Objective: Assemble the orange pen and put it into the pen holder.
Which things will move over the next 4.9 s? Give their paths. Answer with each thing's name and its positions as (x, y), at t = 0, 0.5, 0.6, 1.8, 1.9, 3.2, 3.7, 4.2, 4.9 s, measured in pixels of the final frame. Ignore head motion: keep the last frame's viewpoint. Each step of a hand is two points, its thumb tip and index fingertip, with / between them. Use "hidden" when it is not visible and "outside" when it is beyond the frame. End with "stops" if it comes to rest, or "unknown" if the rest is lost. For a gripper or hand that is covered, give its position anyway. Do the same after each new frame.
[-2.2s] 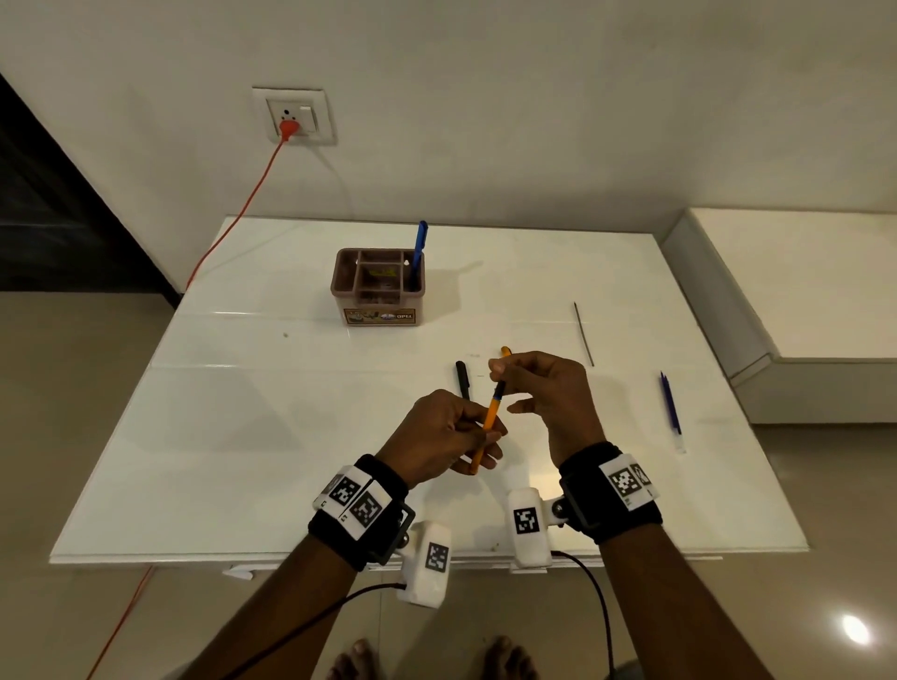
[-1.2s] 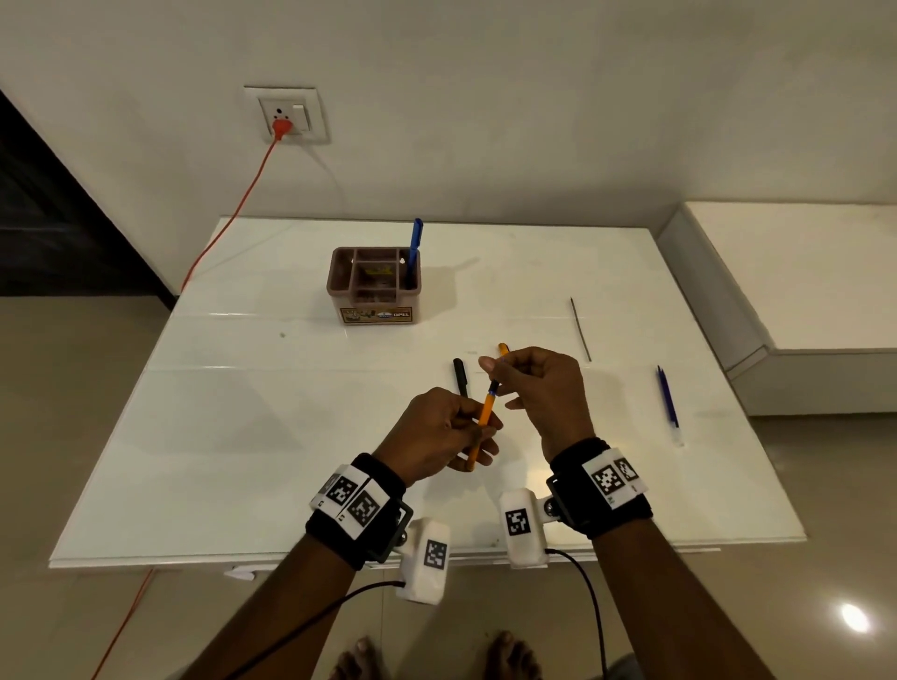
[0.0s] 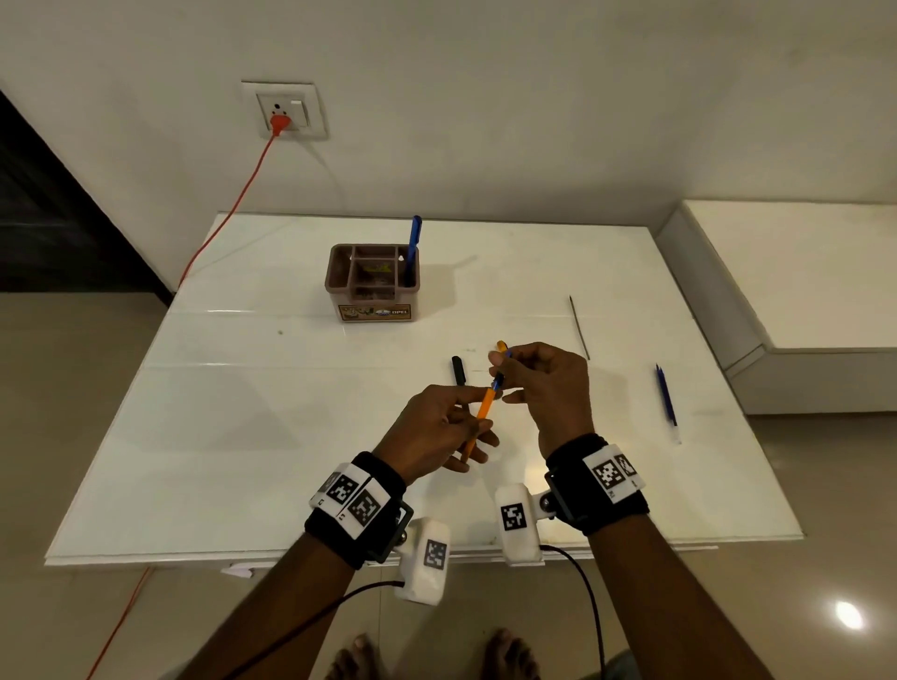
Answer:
orange pen barrel: (478, 423) (480, 436) (480, 435) (471, 424) (472, 427) (501, 425) (510, 427) (519, 434) (515, 433)
black and blue pen grip tip: (498, 379) (528, 362) (543, 356) (526, 354) stops
clear empty pen refill: hidden (511, 387) (508, 380) (477, 374) (483, 373) (580, 314) (588, 318) stops
blue ink pen refill: (664, 397) (664, 397) (664, 397) (664, 397) (664, 397) (664, 397) (664, 397) (670, 394) (681, 371)
left hand: (489, 419)/(493, 395) (492, 431)/(505, 391) (489, 429)/(503, 390) (482, 416)/(488, 379) (483, 421)/(488, 385) (513, 418)/(516, 395) (518, 420)/(527, 397) (531, 427)/(535, 404) (528, 427)/(532, 402)
right hand: (498, 352)/(501, 358) (539, 340)/(532, 338) (553, 335)/(547, 332) (492, 365)/(495, 376) (491, 378)/(495, 380) (578, 315)/(587, 314) (662, 353)/(668, 357) (656, 371)/(671, 391) (674, 366)/(674, 370)

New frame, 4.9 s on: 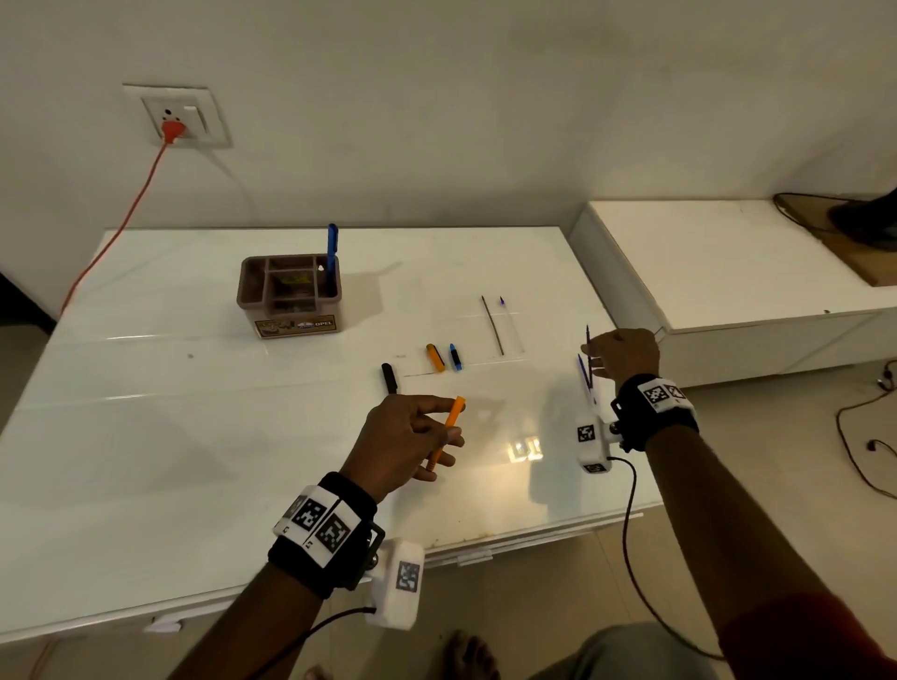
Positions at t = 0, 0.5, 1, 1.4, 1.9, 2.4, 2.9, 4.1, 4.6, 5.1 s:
orange pen barrel: (444, 433) (431, 431) (429, 429) (426, 423) (421, 418) (394, 403) (403, 412) (410, 427) stops
black and blue pen grip tip: (455, 356) (455, 356) (455, 356) (455, 356) (455, 356) (454, 361) (466, 355) (460, 371) (434, 396) (439, 397)
blue ink pen refill: (589, 358) (484, 357) (463, 371) (444, 384) (436, 386) (403, 355) (411, 371) (432, 392) hidden hidden
left hand: (455, 425)/(458, 401) (439, 426)/(447, 407) (436, 421)/(444, 403) (437, 418)/(443, 401) (430, 413)/(438, 398) (404, 399)/(413, 378) (402, 415)/(419, 395) (414, 426)/(427, 409) (415, 429)/(422, 409) (420, 429)/(432, 411)
right hand: (587, 353)/(588, 357) (499, 347)/(500, 346) (474, 360)/(477, 356) (452, 368)/(452, 369) (436, 367)/(451, 379) (441, 349)/(462, 347) (480, 347)/(481, 346) (476, 354)/(480, 352) (433, 380)/(446, 384) (436, 370)/(452, 390)

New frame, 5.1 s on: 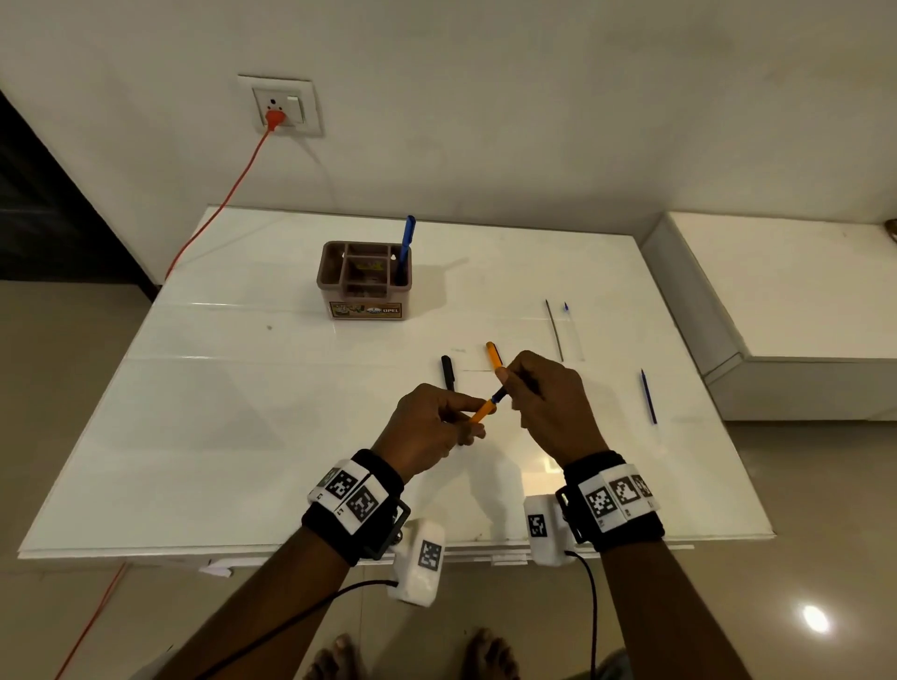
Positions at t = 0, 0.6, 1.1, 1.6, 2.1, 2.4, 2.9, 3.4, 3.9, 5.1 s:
orange pen barrel: (472, 422) (475, 423) (479, 422) (477, 420) (476, 416) (474, 417) (479, 420) (452, 396) (440, 391) (460, 410)
black and blue pen grip tip: (500, 394) (505, 396) (508, 398) (505, 394) (501, 393) (501, 397) (504, 394) (468, 352) (455, 346) hidden
left hand: (478, 424)/(491, 407) (478, 426)/(494, 412) (481, 426)/(497, 413) (482, 423)/(497, 410) (478, 422)/(495, 409) (471, 426)/(493, 414) (479, 433)/(496, 417) (461, 396)/(469, 389) (451, 386)/(459, 384) (466, 409)/(476, 417)
right hand: (501, 368)/(514, 389) (506, 360)/(545, 404) (500, 361)/(540, 403) (504, 361)/(537, 399) (494, 371)/(522, 401) (496, 369)/(532, 403) (505, 364)/(535, 398) (498, 345)/(521, 350) (482, 347)/(503, 355) (486, 356)/(497, 353)

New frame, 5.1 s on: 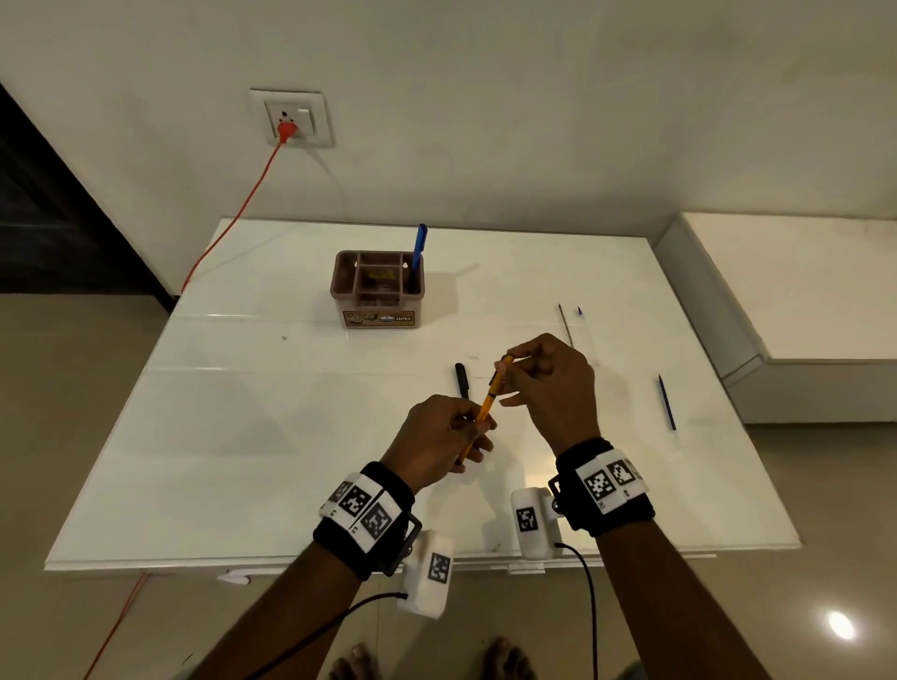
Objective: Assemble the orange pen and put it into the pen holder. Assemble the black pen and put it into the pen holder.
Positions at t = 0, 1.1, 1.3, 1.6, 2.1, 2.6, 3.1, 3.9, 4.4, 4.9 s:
orange pen barrel: (478, 421) (438, 366) (418, 305) (410, 248) (411, 263) stops
orange pen cap: (500, 373) (454, 330) (429, 267) (419, 205) (412, 233) stops
black pen barrel: (462, 419) (462, 419) (462, 419) (462, 419) (462, 419) (462, 419) (462, 419) (491, 464) (496, 447) (446, 416)
black pen cap: (461, 376) (461, 376) (461, 376) (461, 376) (461, 376) (461, 376) (461, 376) (498, 396) (510, 390) (517, 348)
left hand: (483, 418)/(493, 426) (443, 374)/(448, 378) (427, 320)/(425, 325) (382, 286)/(393, 277) (354, 298)/(356, 304) (360, 307)/(364, 305) (434, 426)/(422, 415) (512, 463)/(499, 451) (501, 450)/(503, 458) (451, 418)/(453, 427)
right hand: (502, 364)/(513, 362) (446, 343)/(460, 332) (422, 281)/(434, 274) (419, 215)/(431, 213) (418, 250)/(423, 249) (428, 271)/(438, 262) (449, 393)/(478, 391) (490, 434)/(496, 427) (501, 398)/(502, 407) (502, 362)/(526, 374)

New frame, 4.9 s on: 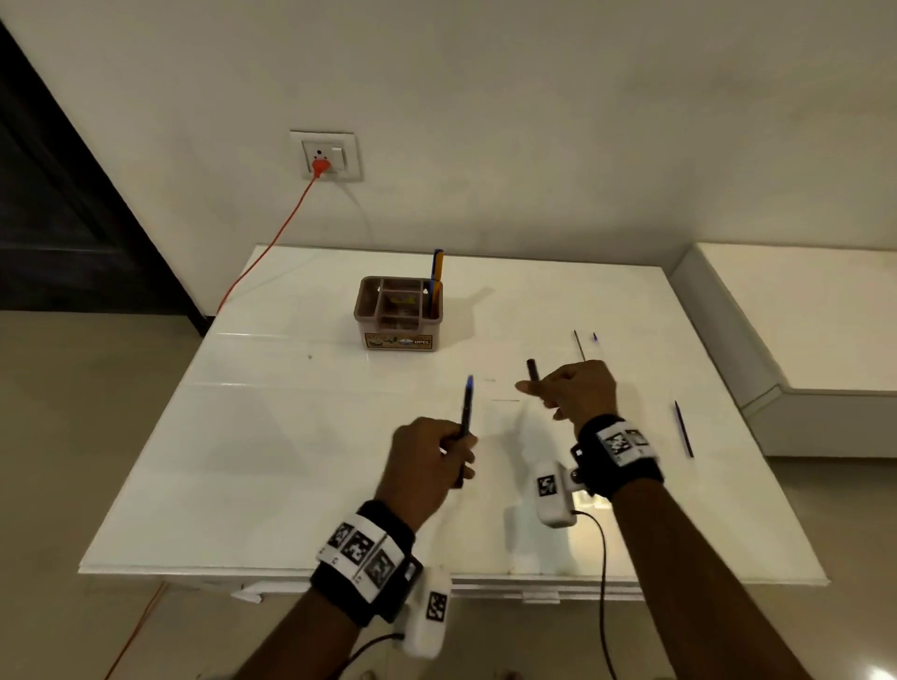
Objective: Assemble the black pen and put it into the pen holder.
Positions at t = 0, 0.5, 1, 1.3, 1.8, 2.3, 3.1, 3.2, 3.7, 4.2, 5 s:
black pen barrel: (464, 435) (473, 445) (491, 451) (493, 450) (497, 444) (510, 453) (497, 450) stops
black pen cap: (533, 372) (518, 394) stops
black and blue pen grip tip: (468, 391) (483, 401) (507, 407) (506, 403) (509, 396) (519, 400) (507, 395) (506, 398) (507, 397) (505, 396) (517, 391)
left hand: (468, 437)/(470, 446) (481, 449)/(479, 454) (500, 447)/(502, 452) (497, 444)/(503, 454) (503, 439)/(508, 446) (515, 440)/(525, 456) (501, 436)/(511, 448) (501, 438)/(511, 448) (499, 437)/(510, 449) (499, 437)/(508, 440) (505, 444)/(509, 406)
right hand: (518, 385)/(541, 397) (494, 398)/(529, 416) (493, 416)/(512, 423) (494, 403)/(504, 412) (504, 386)/(504, 400) (522, 369)/(498, 386) (502, 380)/(508, 393) (509, 382)/(504, 388) (515, 384)/(499, 381) (515, 379)/(499, 379) (525, 373)/(516, 376)

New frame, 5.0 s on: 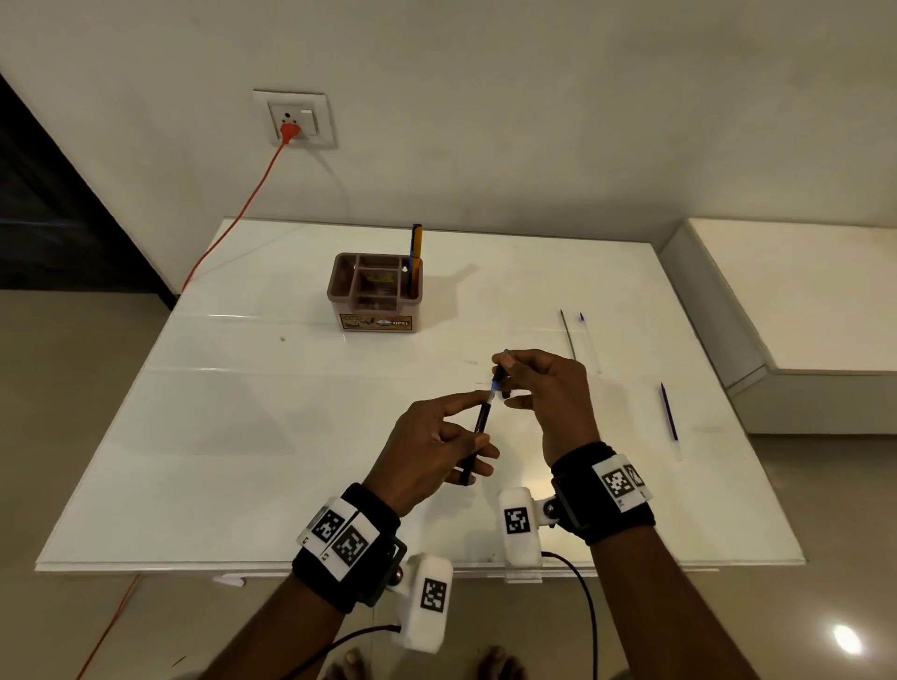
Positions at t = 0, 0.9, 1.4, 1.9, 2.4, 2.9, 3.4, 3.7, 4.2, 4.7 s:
black pen barrel: (475, 442) (461, 439) (463, 440) (483, 448) (483, 441) (481, 439) (514, 453) (515, 449) (508, 445) (489, 437)
black and blue pen grip tip: (499, 376) (529, 382) (527, 381) (527, 381) (527, 381) (527, 381) (527, 381) (527, 381) (527, 381) hidden
clear empty pen refill: (491, 397) (460, 376) (463, 378) (516, 382) (585, 329) (595, 340) stops
blue ink pen refill: (670, 412) (670, 412) (670, 412) (670, 412) (672, 413) (675, 414) (677, 415) (668, 414) (603, 376) (553, 359)
left hand: (486, 433)/(490, 392) (466, 429)/(475, 397) (471, 431)/(479, 399) (495, 437)/(501, 404) (494, 434)/(495, 418) (489, 430)/(493, 414) (525, 443)/(528, 431) (524, 441)/(530, 430) (518, 435)/(528, 419) (498, 427)/(506, 412)
right hand: (507, 357)/(498, 360) (516, 371)/(530, 377) (522, 350)/(528, 372) (519, 379)/(518, 385) (579, 324)/(594, 326) (595, 324)/(597, 326) (662, 417)/(683, 428) (656, 409)/(674, 419) (604, 377)/(595, 372) (541, 368)/(548, 361)

